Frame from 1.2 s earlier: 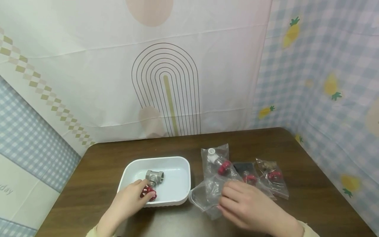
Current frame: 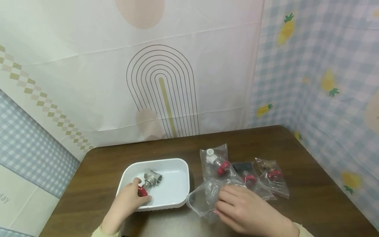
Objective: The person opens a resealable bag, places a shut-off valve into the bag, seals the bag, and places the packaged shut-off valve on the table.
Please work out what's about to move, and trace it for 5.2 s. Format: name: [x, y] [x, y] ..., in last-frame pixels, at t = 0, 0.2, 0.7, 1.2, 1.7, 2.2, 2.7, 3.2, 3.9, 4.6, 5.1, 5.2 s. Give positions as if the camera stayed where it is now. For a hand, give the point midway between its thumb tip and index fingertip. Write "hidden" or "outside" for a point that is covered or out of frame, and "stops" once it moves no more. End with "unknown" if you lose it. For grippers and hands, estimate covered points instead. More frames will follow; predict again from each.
steel shut-off valve with red handwheel: [149, 184] [149, 184] [149, 182] [157, 185] [160, 185] [155, 173] [164, 168] [193, 189] [202, 198] [207, 213] stops
clear resealable plastic bag: [210, 199] [211, 199] [211, 198] [212, 198] [212, 197] [213, 196] [213, 196] [214, 197] [215, 202] [214, 207] [214, 210] [213, 210]
left hand: [148, 190] [148, 189] [145, 182] [156, 184] [161, 184] [157, 174] [161, 174] [191, 195] [203, 204] [208, 219] stops
right hand: [218, 211] [218, 211] [218, 210] [219, 210] [219, 210] [220, 208] [219, 207] [219, 207] [220, 210] [221, 223] [215, 230] [215, 231]

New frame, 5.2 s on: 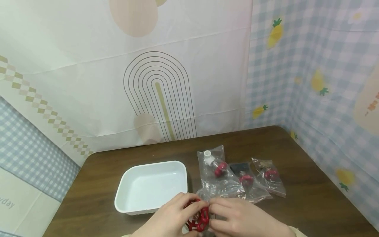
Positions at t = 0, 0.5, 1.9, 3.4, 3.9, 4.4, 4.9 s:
steel shut-off valve with red handwheel: [201, 213] [199, 217] [192, 224] [197, 229] [199, 229] stops
clear resealable plastic bag: [209, 209] [207, 213] [215, 213] [203, 230] [206, 228] [204, 223] [204, 223]
left hand: [206, 218] [207, 220] [206, 229] [205, 234] [204, 229] [201, 222] [201, 227]
right hand: [211, 230] [207, 235] outside [203, 234] [212, 230] [210, 230] [215, 233]

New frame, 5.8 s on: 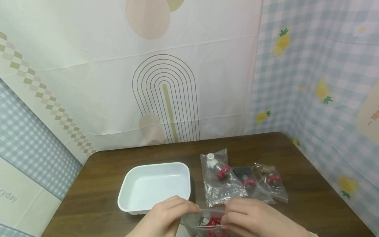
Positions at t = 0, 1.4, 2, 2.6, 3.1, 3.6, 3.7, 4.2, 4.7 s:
steel shut-off valve with red handwheel: [210, 225] [212, 227] [208, 223] [204, 224] [209, 222] [209, 216] [210, 214] [210, 211] [212, 218]
clear resealable plastic bag: [208, 223] [209, 220] [209, 215] [205, 216] [207, 216] [210, 210] [210, 207] [209, 205] [211, 215]
left hand: [192, 212] [193, 222] [191, 208] [200, 205] [207, 204] [198, 200] [195, 200] [192, 190] [194, 201]
right hand: [225, 228] [223, 217] [226, 209] [212, 213] [210, 208] [227, 200] [227, 199] [226, 193] [223, 204]

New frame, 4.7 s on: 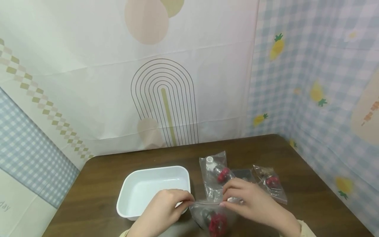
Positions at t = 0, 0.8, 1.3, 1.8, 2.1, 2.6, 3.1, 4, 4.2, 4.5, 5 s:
steel shut-off valve with red handwheel: [213, 221] [207, 229] [206, 226] [211, 225] stops
left hand: [195, 204] [210, 214] [207, 219] [209, 220] [211, 219] [213, 220] [210, 220] [214, 222] [214, 221] [213, 221] [209, 223]
right hand: [224, 206] [209, 219] [207, 225] [213, 222] [214, 219] [217, 222] [217, 225] [220, 224] [219, 224] stops

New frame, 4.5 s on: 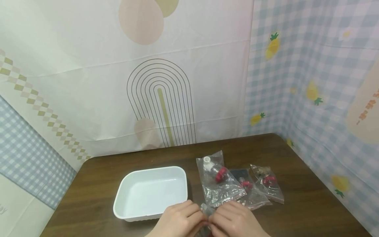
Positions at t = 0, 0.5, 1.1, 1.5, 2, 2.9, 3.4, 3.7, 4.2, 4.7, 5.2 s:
clear resealable plastic bag: [208, 223] [210, 222] [213, 223] [214, 224] [215, 224] [215, 222] [213, 222] [214, 222] [215, 223] stops
left hand: [210, 221] [205, 223] [204, 222] [202, 222] [212, 226] [213, 233] [200, 231] [199, 231] stops
right hand: [212, 223] [212, 225] [220, 229] [226, 230] [225, 230] [218, 233] [219, 233] [221, 233] [230, 235] [239, 236] [244, 235]

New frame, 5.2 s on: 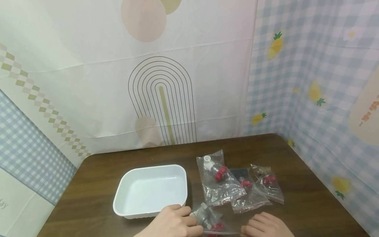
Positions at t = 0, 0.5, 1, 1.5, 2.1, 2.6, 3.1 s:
steel shut-off valve with red handwheel: [211, 222] [212, 222] [212, 222] [215, 222] [216, 229] [224, 231] hidden
clear resealable plastic bag: [216, 223] [216, 223] [216, 222] [219, 222] [223, 227] [229, 227] hidden
left hand: [197, 232] [197, 233] [197, 233] [206, 231] [221, 230] [215, 228] unknown
right hand: [243, 235] [244, 234] [246, 235] [237, 229] outside [251, 220] unknown

